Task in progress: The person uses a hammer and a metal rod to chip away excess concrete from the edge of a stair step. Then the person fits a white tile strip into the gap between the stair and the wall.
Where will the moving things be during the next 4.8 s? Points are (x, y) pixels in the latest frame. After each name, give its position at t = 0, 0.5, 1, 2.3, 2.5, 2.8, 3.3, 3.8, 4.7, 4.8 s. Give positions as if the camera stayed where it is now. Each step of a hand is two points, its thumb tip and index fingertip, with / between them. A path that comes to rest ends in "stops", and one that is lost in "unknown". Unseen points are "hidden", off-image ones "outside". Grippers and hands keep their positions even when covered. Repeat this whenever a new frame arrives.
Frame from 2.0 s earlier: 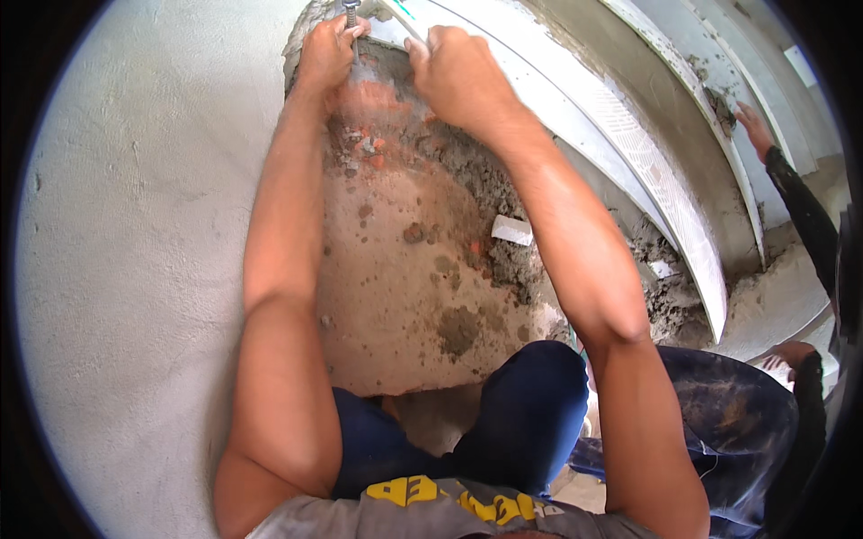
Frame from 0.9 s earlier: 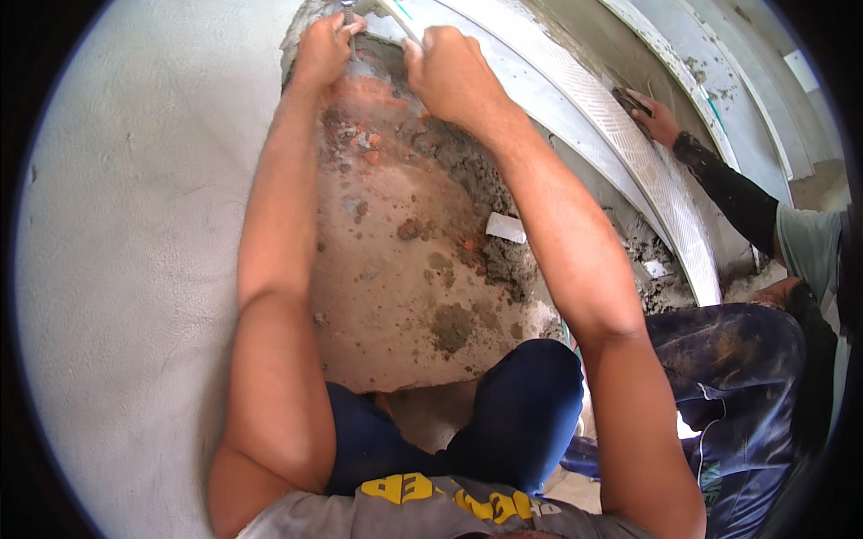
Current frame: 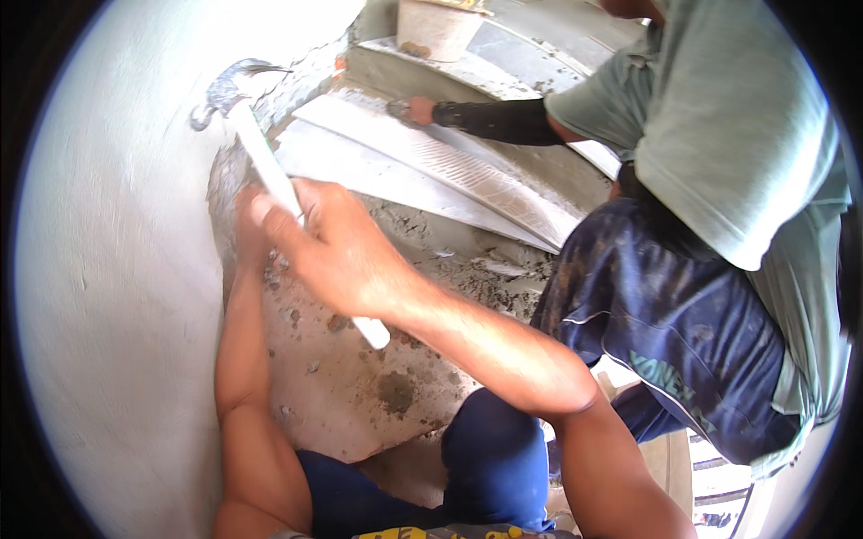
claw hammer with white handle: (271, 171) (342, 325) (423, 337) (398, 344) (410, 343) (412, 346) (412, 336) (389, 259) (309, 163) (296, 174)
metal rod chisel: (247, 180) (244, 184) (254, 219) (262, 191) (248, 169) (252, 145) (258, 174) (257, 173) (270, 172) (273, 171)
left hand: (267, 195)/(265, 191) (252, 178)/(253, 186) (238, 148)/(252, 160) (233, 129)/(239, 140) (232, 122)/(247, 137) (261, 149)/(260, 143) (256, 164)/(257, 156) (251, 166)/(257, 163) (272, 164)/(272, 158) (274, 164)/(274, 158)
right hand: (265, 210)/(273, 229) (332, 359)/(349, 372) (411, 352)/(421, 362) (394, 364)/(405, 371) (402, 361)/(415, 370) (404, 361)/(416, 373) (410, 357)/(423, 371) (383, 289)/(398, 313) (302, 200)/(322, 208) (302, 203)/(321, 209)

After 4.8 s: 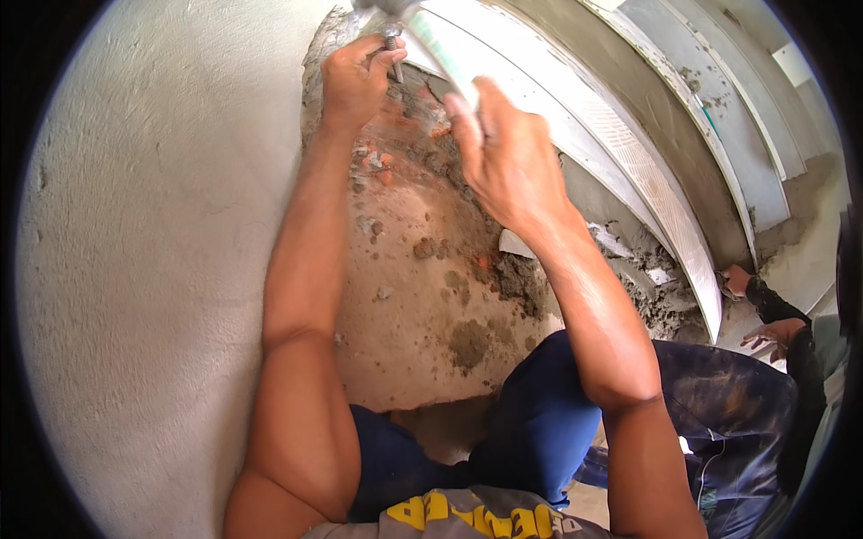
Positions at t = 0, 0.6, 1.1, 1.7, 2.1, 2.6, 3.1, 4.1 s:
claw hammer with white handle: (449, 65) (511, 50) (456, 73) (523, 50) (482, 66) (455, 69) (480, 72) (519, 90)
metal rod chisel: (396, 58) (395, 55) (406, 64) (405, 61) (407, 61) (404, 63) (399, 79) (400, 69)
left hand: (401, 51)/(401, 44) (396, 52)/(398, 49) (412, 55)/(412, 49) (413, 54)/(412, 49) (411, 54)/(412, 52) (408, 56)/(408, 53) (407, 68)/(406, 68) (411, 64)/(408, 64)
right hand: (451, 104)/(470, 119) (469, 80)/(478, 100) (466, 106)/(473, 125) (483, 83)/(481, 97) (475, 96)/(470, 113) (461, 100)/(468, 121) (479, 111)/(487, 141) (495, 113)/(494, 141)

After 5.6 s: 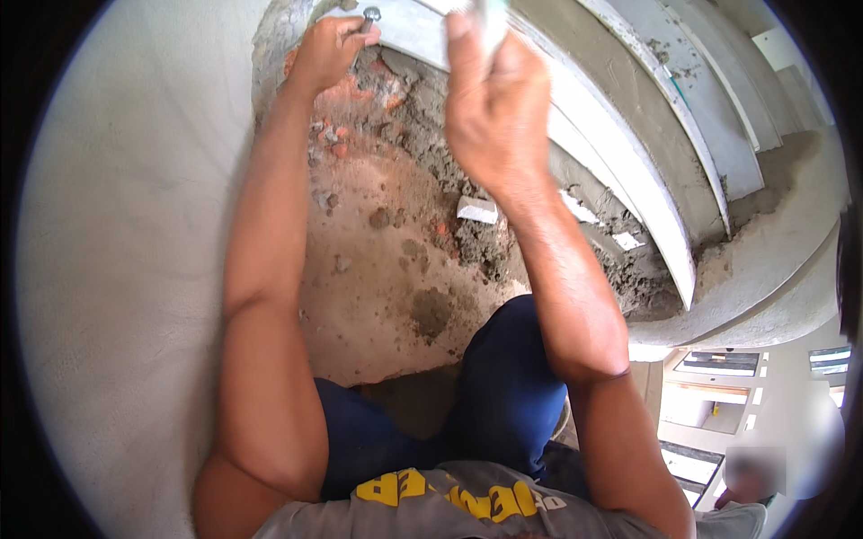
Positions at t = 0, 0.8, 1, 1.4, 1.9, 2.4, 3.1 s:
claw hammer with white handle: (489, 19) (480, 27) (473, 35) (421, 48) (388, 60) (380, 61) (454, 118)
metal rod chisel: (364, 38) (342, 43) (335, 38) (353, 55) hidden hidden (380, 53)
left hand: (370, 35)/(371, 30) (350, 35)/(350, 33) (344, 35)/(341, 34) (350, 41)/(349, 39) (309, 48)/(314, 42) (319, 34)/(321, 35) (368, 1)/(381, 21)
right hand: (443, 43)/(435, 78) (454, 50)/(456, 91) (457, 62)/(458, 101) (411, 83)/(417, 92) (398, 113)/(406, 124) (384, 115)/(384, 129) (450, 138)/(453, 142)

